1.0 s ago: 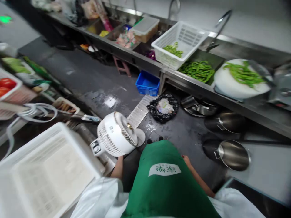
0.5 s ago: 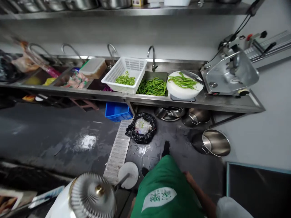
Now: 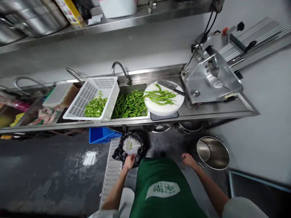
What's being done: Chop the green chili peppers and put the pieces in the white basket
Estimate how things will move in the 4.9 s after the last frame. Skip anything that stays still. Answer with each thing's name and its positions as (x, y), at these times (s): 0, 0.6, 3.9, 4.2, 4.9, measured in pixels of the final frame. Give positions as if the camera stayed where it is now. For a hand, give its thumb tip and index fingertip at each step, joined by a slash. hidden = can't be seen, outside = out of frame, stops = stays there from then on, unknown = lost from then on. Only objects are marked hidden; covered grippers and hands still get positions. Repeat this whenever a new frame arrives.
bunch of long green chili peppers: (161, 97) (164, 96) (155, 99) stops
left hand: (135, 158)/(137, 158) (159, 96)/(161, 96) (136, 145)/(137, 146) unknown
right hand: (184, 159)/(182, 158) (180, 119)/(178, 120) unknown

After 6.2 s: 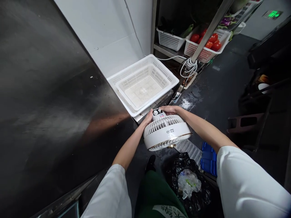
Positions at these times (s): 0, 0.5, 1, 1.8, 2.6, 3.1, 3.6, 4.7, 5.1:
white pedestal fan: (166, 131) (160, 133) hidden hidden hidden hidden hidden hidden hidden
right hand: (158, 108)/(158, 111) (221, 152)/(213, 154) outside outside unknown

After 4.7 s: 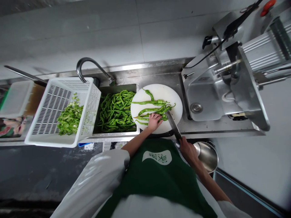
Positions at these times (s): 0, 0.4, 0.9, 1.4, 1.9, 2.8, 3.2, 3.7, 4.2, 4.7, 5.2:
steel cleaver with black handle: (174, 126) (171, 126) (170, 125) (171, 124) (174, 119) (176, 124) (172, 116) (171, 114) (172, 113) (174, 118) (172, 113)
left hand: (162, 120)/(162, 118) (162, 120)/(162, 117) (163, 119)/(163, 116) (162, 116)/(163, 114) (158, 115)/(161, 113) (160, 117)/(160, 116) (163, 112)/(163, 109) (163, 112)/(163, 109) (153, 100)/(155, 98) (158, 106)/(161, 106) (160, 107)/(161, 107)
right hand: (180, 141)/(180, 142) (177, 142)/(177, 143) (178, 141)/(178, 143) (177, 136)/(178, 137) (182, 132)/(183, 134) (183, 138)/(183, 139) (180, 129)/(181, 131) (178, 124)/(179, 124) (179, 124)/(180, 125) (181, 129)/(181, 131) (179, 126)/(179, 128)

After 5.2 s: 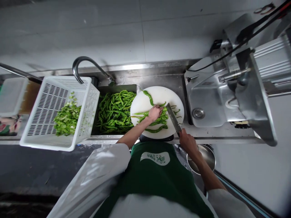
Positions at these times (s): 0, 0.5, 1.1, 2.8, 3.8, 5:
steel cleaver with black handle: (174, 119) (172, 118) (173, 117) (173, 115) (204, 138) (178, 122)
left hand: (161, 111)/(163, 111) (153, 104)/(157, 104) (149, 96)/(145, 101) unknown
right hand: (180, 133)/(181, 134) (176, 129)/(177, 130) (178, 129)/(179, 131) (178, 128)/(179, 129) (203, 151)/(200, 152) (184, 133)/(187, 134)

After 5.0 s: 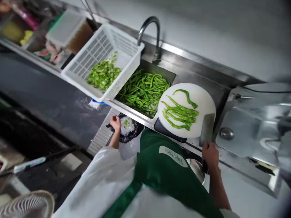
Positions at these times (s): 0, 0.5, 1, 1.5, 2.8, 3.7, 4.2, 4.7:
steel cleaver with black handle: (207, 131) (205, 128) (201, 126) (205, 139) (202, 128) (200, 126) (196, 129) (195, 128)
left hand: (120, 116)/(119, 116) (182, 129)/(193, 119) (188, 124)/(196, 110) (197, 124)/(200, 112) (200, 122)/(201, 112) (198, 120)/(199, 110) (193, 120)/(194, 110) (187, 122)/(189, 110)
right hand: (208, 145)/(208, 147) (202, 144)/(201, 144) (198, 142)/(196, 139) (203, 145)/(202, 151) (197, 134)/(193, 139) (196, 134)/(194, 139) (191, 136)/(192, 142) (191, 137)/(190, 144)

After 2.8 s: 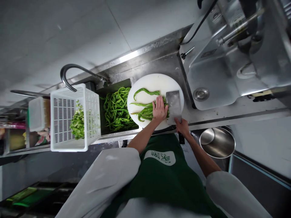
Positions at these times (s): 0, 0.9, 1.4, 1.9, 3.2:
steel cleaver with black handle: (174, 108) (172, 108) (172, 113) (170, 113) (174, 113)
bunch of long green chili peppers: (151, 111) (153, 112) (152, 111) (153, 110) (161, 111)
left hand: (167, 106)/(162, 97) (163, 106)/(158, 98) (162, 109)/(156, 99) (159, 114)/(152, 104) (166, 116)/(164, 105)
right hand: (174, 117)/(176, 122) (173, 117)/(176, 122) (173, 121)/(177, 126) (172, 123)/(177, 129) (178, 126)/(183, 132)

